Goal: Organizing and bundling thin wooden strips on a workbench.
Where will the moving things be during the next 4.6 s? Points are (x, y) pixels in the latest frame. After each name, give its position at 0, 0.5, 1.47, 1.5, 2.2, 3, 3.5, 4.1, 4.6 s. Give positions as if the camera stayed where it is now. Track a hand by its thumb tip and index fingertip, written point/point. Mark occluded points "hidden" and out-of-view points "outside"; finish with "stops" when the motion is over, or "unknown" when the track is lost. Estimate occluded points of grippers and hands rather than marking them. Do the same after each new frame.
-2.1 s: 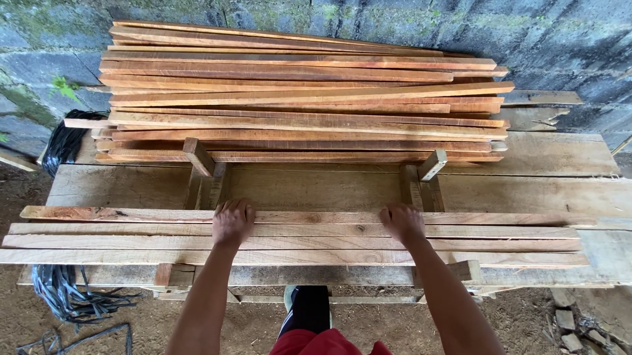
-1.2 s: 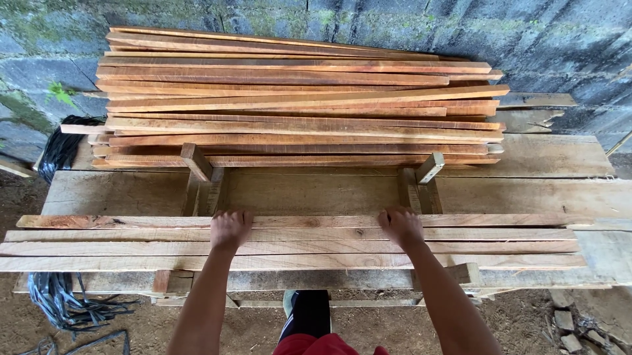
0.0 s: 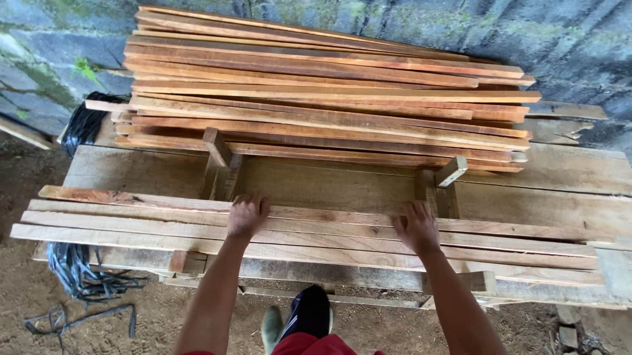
left hand: (269, 199)/(263, 203) (282, 202)/(277, 206) (154, 193)/(152, 196) (154, 193)/(152, 196) (139, 181)/(145, 190) (144, 186)/(149, 191) (145, 185)/(148, 190) (145, 186)/(147, 197) (144, 185)/(146, 198)
right hand: (397, 216)/(400, 206) (366, 215)/(373, 212) (242, 214)/(255, 203) (243, 214)/(256, 203) (239, 197)/(260, 204) (244, 200)/(257, 208) (244, 196)/(252, 197) (239, 200)/(256, 213) (239, 200)/(255, 212)

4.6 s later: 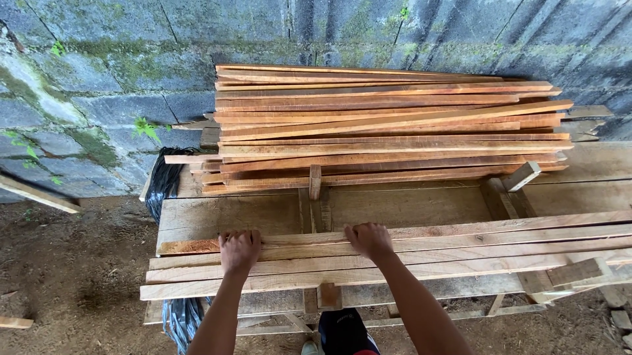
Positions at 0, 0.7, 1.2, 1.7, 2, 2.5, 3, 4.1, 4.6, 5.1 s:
right hand: (346, 232)/(358, 241) (346, 229)/(352, 232) (346, 229)/(354, 231) (348, 229)/(357, 234) (346, 229)/(357, 237) (352, 227)/(353, 223) (348, 230)/(352, 227) (352, 229)/(359, 230) (353, 228)/(359, 229) (351, 226)/(357, 224)

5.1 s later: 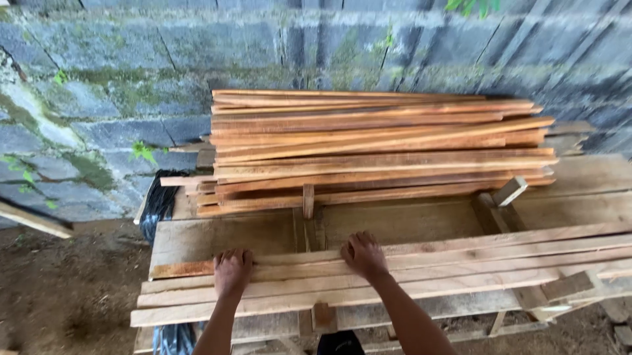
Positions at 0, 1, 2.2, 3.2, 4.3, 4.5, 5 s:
left hand: (248, 254)/(246, 259) (266, 270)/(257, 257) (255, 268)/(254, 256) stops

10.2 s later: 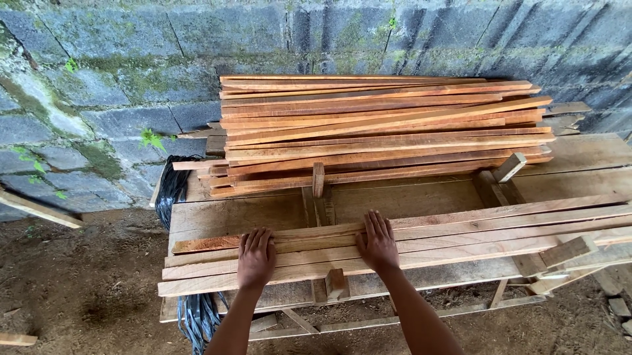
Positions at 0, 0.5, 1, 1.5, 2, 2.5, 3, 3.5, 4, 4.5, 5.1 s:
strand of black plastic twine: hidden hidden hidden hidden hidden hidden hidden hidden (244, 299) (260, 290) (263, 284)
left hand: (270, 242)/(270, 232) (270, 242)/(271, 232) (270, 242)/(267, 228) (274, 241)/(274, 229) (276, 247)/(272, 228) (277, 264)/(273, 243) (236, 296)/(235, 298) (233, 292)/(231, 297) (260, 301)/(258, 303) (296, 288)/(291, 287) (315, 281)/(308, 278)
right hand: (358, 235)/(365, 215) (357, 235)/(362, 221) (353, 234)/(367, 213) (361, 230)/(362, 223) (304, 244)/(314, 223) (309, 245)/(314, 231) (307, 246)/(316, 226) (308, 246)/(315, 230) (307, 248)/(314, 238) (293, 256)/(316, 267) (295, 270)/(295, 273)

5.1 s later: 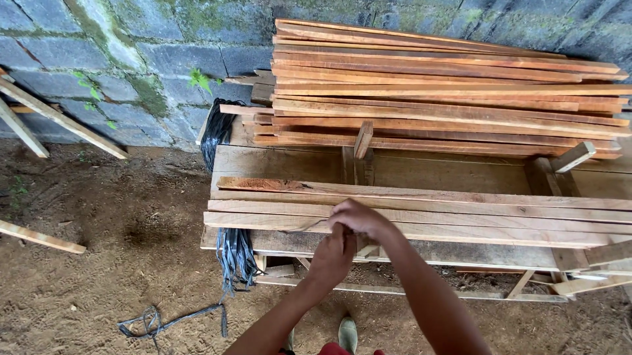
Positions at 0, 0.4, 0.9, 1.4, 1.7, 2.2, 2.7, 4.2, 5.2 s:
strand of black plastic twine: (324, 221) (388, 202) (398, 155) (372, 148) (369, 151) (369, 151) (369, 151) (336, 155) (363, 178)
left hand: (352, 238)/(345, 234) (369, 215)/(348, 178) (309, 182)/(310, 168) (322, 184)/(320, 169) (320, 187)/(315, 185) (320, 186)/(316, 187) (321, 186)/(317, 182) (334, 243)/(336, 234) (331, 248)/(342, 239)
right hand: (331, 226)/(332, 228) (392, 208)/(390, 213) (491, 157)/(487, 154) (386, 164)/(391, 166) (382, 180)/(387, 188) (385, 178)/(384, 178) (374, 189)/(372, 186) (327, 169)/(339, 187) (361, 189)/(362, 189)

